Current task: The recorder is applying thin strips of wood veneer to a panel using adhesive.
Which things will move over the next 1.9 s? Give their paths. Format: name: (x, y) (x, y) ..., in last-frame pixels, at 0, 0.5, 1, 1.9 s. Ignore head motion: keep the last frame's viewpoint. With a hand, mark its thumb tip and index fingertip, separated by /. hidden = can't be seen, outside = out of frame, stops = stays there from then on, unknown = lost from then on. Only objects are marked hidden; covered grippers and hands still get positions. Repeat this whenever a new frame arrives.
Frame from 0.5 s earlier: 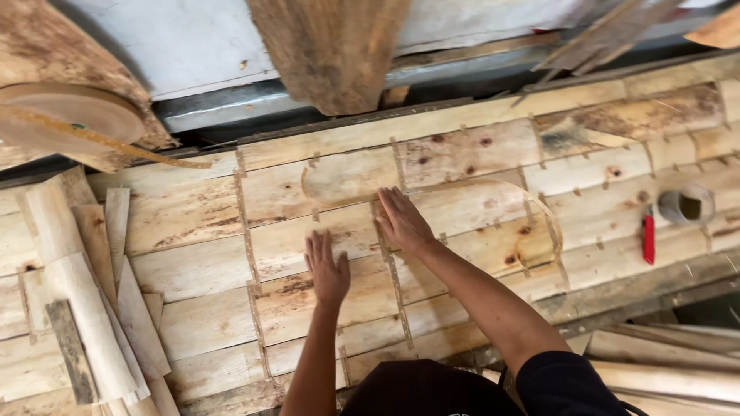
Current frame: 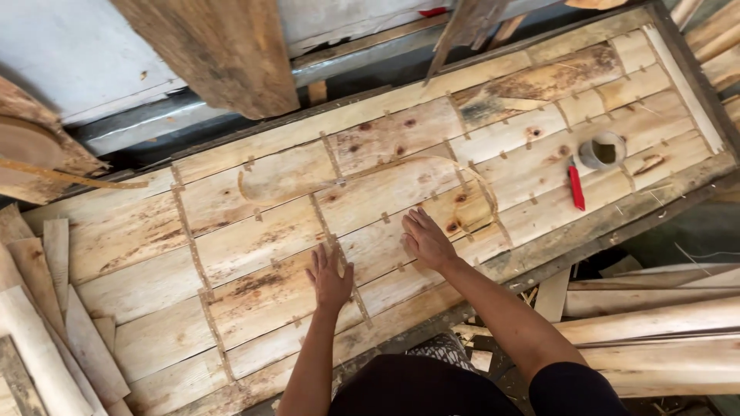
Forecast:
red utility knife: (576, 186) (576, 186) (576, 164) (547, 157)
long strip of brown paper tape: (387, 165) (388, 162) (389, 151) (414, 145)
left hand: (352, 264)/(336, 246) (438, 241)/(424, 221) (524, 217)/(510, 197) (509, 201)/(502, 208)
right hand: (406, 236)/(405, 216) (493, 209)/(502, 211) (574, 179)/(581, 159) (552, 164)/(549, 153)

